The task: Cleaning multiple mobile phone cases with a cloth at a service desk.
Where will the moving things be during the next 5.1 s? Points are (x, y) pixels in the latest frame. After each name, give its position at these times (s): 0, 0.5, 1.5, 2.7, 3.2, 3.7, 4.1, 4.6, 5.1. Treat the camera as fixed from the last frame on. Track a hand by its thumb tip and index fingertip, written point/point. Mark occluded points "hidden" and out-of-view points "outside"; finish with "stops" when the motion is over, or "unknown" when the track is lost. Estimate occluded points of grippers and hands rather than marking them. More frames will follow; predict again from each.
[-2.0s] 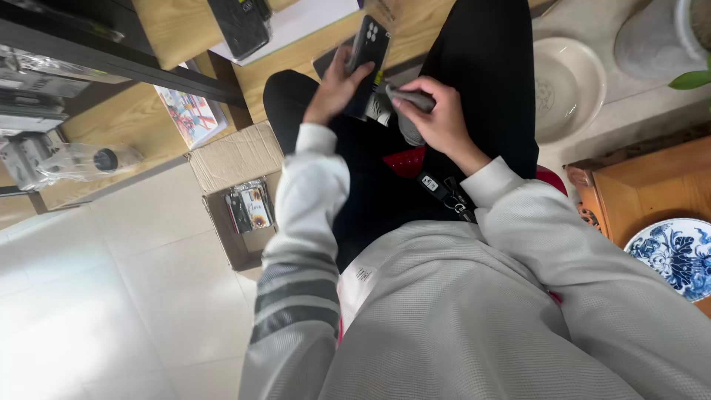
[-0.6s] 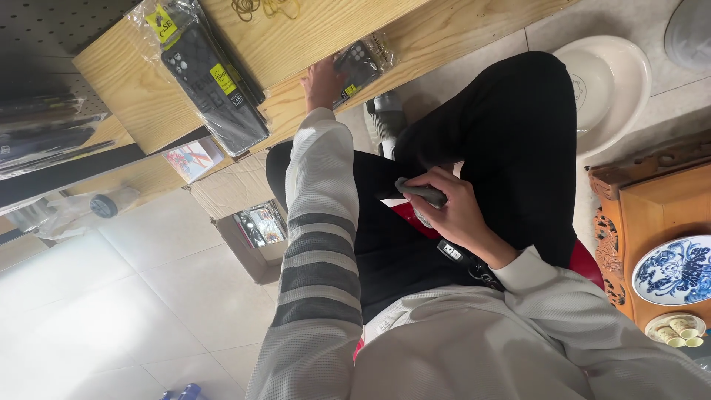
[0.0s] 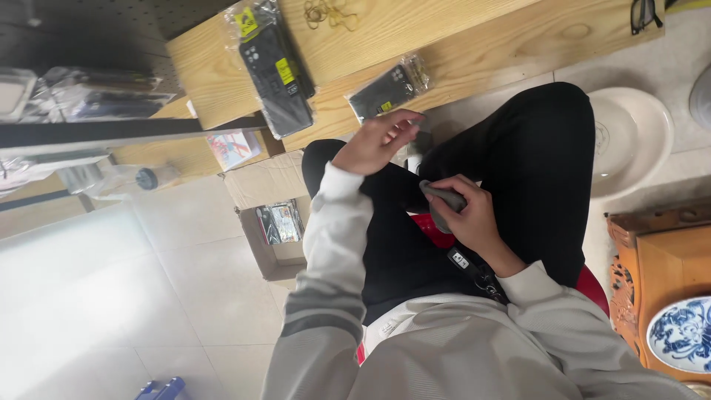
gray cleaning cloth: (442, 202) (436, 213) (469, 230) (408, 228) (427, 238) (415, 229) (422, 224) (444, 213) (455, 216)
black phone case in plastic sleeve: (274, 79) (283, 86) (407, 194) (421, 207) (425, 199) (410, 177) (410, 185) (422, 203) (430, 203)
left hand: (414, 130)/(422, 117) (289, 133)/(285, 139) (423, 224)/(416, 201) (392, 197)/(426, 194) (399, 197)/(430, 187) (381, 182)/(409, 165) (380, 189)/(411, 174) (395, 207)/(421, 184) (405, 201)/(433, 184)
right hand: (431, 196)/(430, 189) (426, 208)/(426, 200) (460, 217)/(469, 200) (416, 247)/(402, 225) (426, 234)/(423, 230) (427, 235)/(414, 234) (439, 232)/(425, 230) (454, 224)/(441, 221) (459, 224)/(450, 220)

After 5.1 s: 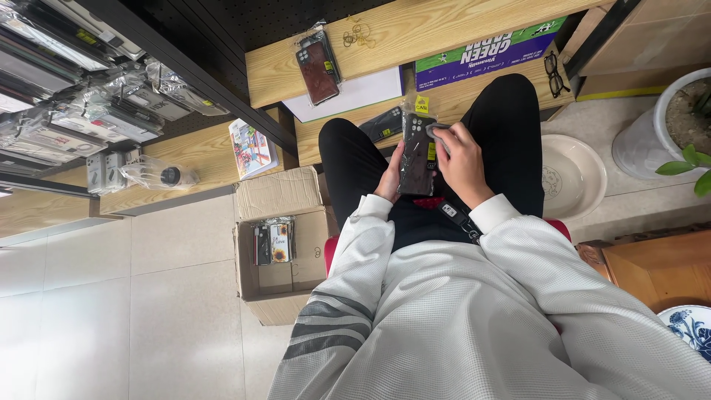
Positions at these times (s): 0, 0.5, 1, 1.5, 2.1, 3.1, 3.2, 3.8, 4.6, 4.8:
gray cleaning cloth: (437, 132) (423, 146) (423, 146) (433, 136) (431, 139) (434, 139) (438, 138) (430, 140) (424, 144) (425, 145)
left hand: (402, 137)/(420, 138) (410, 140)/(419, 141) (410, 138)/(419, 143) (428, 143)/(435, 155) (397, 132)/(419, 138) (412, 147)/(427, 155) (416, 149)/(426, 154) (412, 148)/(423, 155) (404, 136)/(423, 139) (408, 135)/(419, 137)
right hand: (439, 141)/(433, 134) (424, 148)/(417, 143) (424, 150)/(416, 144) (431, 140)/(427, 134) (429, 144)/(422, 138) (430, 142)/(425, 135) (434, 138)/(429, 130) (429, 144)/(422, 139) stops

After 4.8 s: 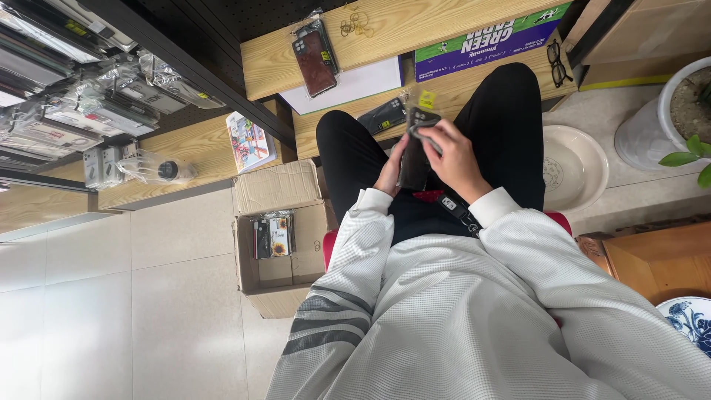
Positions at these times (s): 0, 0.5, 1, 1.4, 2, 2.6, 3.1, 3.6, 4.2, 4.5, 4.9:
gray cleaning cloth: (424, 139) (418, 146) (421, 151) (431, 144) (430, 145) (437, 142) (437, 142) (427, 156) (428, 149) (444, 134) (422, 148)
black phone case in plastic sleeve: (416, 150) (402, 139) (395, 137) (399, 139) (398, 137) (407, 140) (406, 139) (384, 135) (411, 146) (422, 151) (411, 144)
left hand: (407, 129)/(419, 131) (380, 124)/(402, 127) (371, 129)/(391, 125) (377, 130)/(394, 128) (374, 133)/(388, 134) (382, 131)/(396, 134) (384, 131)/(398, 137) (364, 133)/(378, 134) (395, 140)/(404, 132) (416, 142)/(427, 150) (400, 136)/(415, 145)
right hand: (423, 140)/(416, 133) (417, 150)/(410, 144) (419, 154)/(410, 148) (425, 140)/(419, 133) (422, 141)/(417, 135) (429, 135)/(427, 127) (428, 134)/(426, 128) (417, 148)/(415, 140) (418, 145)/(415, 138) (436, 128)/(435, 122) (416, 148)/(410, 143)

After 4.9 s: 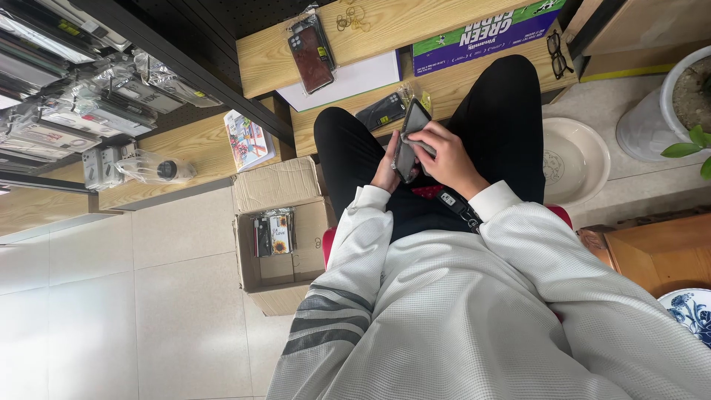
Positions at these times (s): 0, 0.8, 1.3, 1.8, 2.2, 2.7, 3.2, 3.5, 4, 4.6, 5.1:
gray cleaning cloth: (421, 146) (426, 141) (449, 126) (424, 150) (444, 129) (425, 149) (425, 149) (425, 146) (420, 152) (450, 128) (450, 128)
left hand: (399, 133)/(415, 142) (402, 137)/(414, 140) (407, 142)/(423, 133) (396, 135)/(414, 138) (407, 140)/(425, 153) (391, 131)/(406, 137) (384, 133)/(396, 137) (383, 133)/(394, 138) (375, 134)/(389, 136) (404, 137)/(416, 141) (399, 136)/(414, 142)
right hand: (415, 145)/(408, 141) (417, 139)/(411, 133) (442, 119)/(442, 114) (417, 147)/(409, 144) (437, 125)/(433, 117) (415, 148)/(410, 142) (415, 149)/(410, 144) (417, 146)/(412, 142) (413, 152)/(407, 148) (443, 120)/(442, 113) (439, 119)/(439, 115)

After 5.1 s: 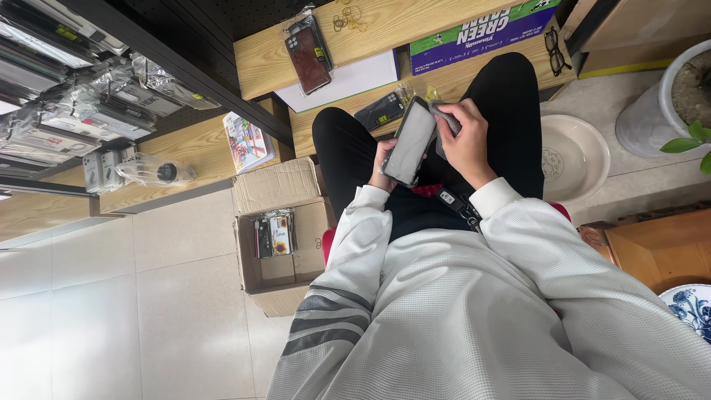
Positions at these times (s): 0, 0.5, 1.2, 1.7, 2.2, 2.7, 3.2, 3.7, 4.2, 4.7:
gray cleaning cloth: (448, 124) (432, 136) (428, 142) (426, 145) (433, 137) (426, 139) (449, 124) (429, 127) (423, 137) (412, 147)
black phone case in plastic sleeve: (410, 141) (397, 134) (393, 132) (392, 133) (396, 136) (397, 134) (411, 140) (413, 150) (412, 148) (409, 143)
left hand: (397, 134)/(412, 139) (371, 133)/(389, 130) (368, 134)/(383, 132) (366, 133)/(384, 132) (371, 133)/(390, 133) (371, 134)/(386, 132) (394, 139)/(414, 137) (399, 134)/(419, 144) (405, 138)/(409, 148) (395, 136)/(404, 143)
right hand: (437, 116)/(436, 112) (422, 131)/(420, 125) (419, 137)/(417, 131) (416, 140)/(412, 135) (424, 129)/(422, 123) (418, 137)/(413, 131) (440, 117)/(440, 111) (423, 130)/(419, 122) (417, 136)/(411, 130) (409, 146)/(400, 142)

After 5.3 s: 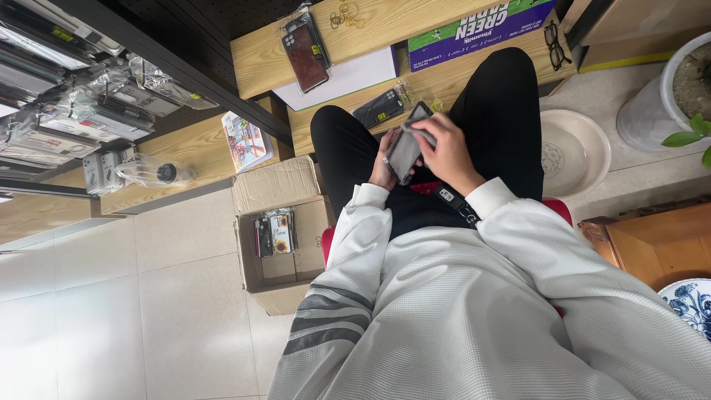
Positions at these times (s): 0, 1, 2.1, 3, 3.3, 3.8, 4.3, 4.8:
gray cleaning cloth: (422, 134) (429, 147) (467, 100) (466, 102) (454, 107) (431, 139) (436, 135) (453, 127)
black phone case in plastic sleeve: (408, 143) (408, 135) (415, 140) (428, 97) (432, 130) (417, 133) (417, 131) (421, 137)
left hand: (390, 128)/(405, 131) (409, 132)/(407, 128) (421, 157)/(415, 160) (435, 103)/(423, 95) (435, 137)/(438, 116) (420, 153)/(422, 133) (416, 153)/(420, 131) (431, 138)/(426, 133)
right hand: (416, 134)/(411, 129) (416, 131)/(418, 125) (463, 88)/(469, 83) (464, 92)/(469, 87) (443, 107)/(446, 99) (419, 139)/(416, 132) (424, 134)/(425, 127) (441, 119)/(444, 114)

